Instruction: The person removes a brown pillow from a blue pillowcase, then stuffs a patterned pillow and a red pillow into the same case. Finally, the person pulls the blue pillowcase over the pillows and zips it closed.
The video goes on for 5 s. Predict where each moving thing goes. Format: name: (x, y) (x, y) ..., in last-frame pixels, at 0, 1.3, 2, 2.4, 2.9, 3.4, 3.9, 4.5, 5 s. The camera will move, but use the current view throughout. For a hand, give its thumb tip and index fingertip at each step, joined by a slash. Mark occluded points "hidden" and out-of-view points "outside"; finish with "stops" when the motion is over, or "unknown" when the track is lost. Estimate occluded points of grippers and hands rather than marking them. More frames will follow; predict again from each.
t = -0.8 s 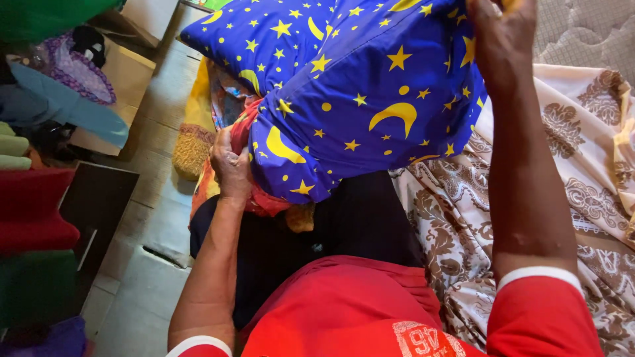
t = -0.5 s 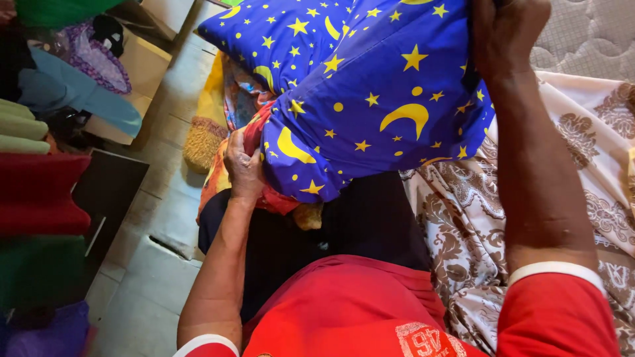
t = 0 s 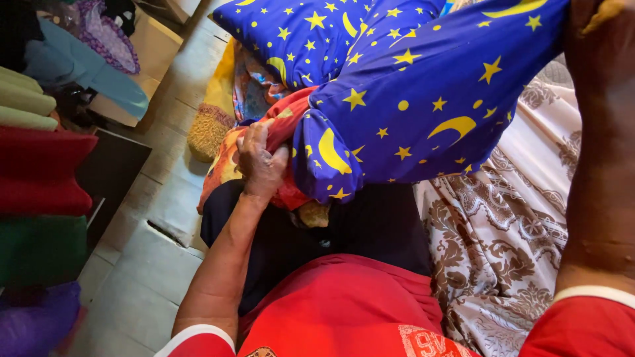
blue star-and-moon pillowcase: (417, 109) (482, 114) (461, 111) (472, 110) (472, 110) (474, 105) (479, 106) (470, 99) (454, 97)
reddish-brown pillow: (288, 139) (342, 127) (330, 130) (339, 125) (340, 123) (336, 119) (338, 121) (327, 110) (322, 102)
left hand: (281, 144)/(273, 121) (279, 148)/(270, 127) (270, 148)/(267, 131) (272, 149)/(268, 128) (272, 144)/(265, 125) (267, 145)/(262, 124) (269, 145)/(263, 124) (255, 136)/(239, 124) (269, 136)/(253, 123)
right hand: (582, 11)/(584, 17) (594, 109)/(593, 121) (495, 139)/(497, 136) (484, 132)/(487, 127) (460, 157)/(464, 149) (467, 177)/(470, 166) (460, 121)/(464, 110) (491, 124)/(497, 112) (479, 124)/(486, 120)

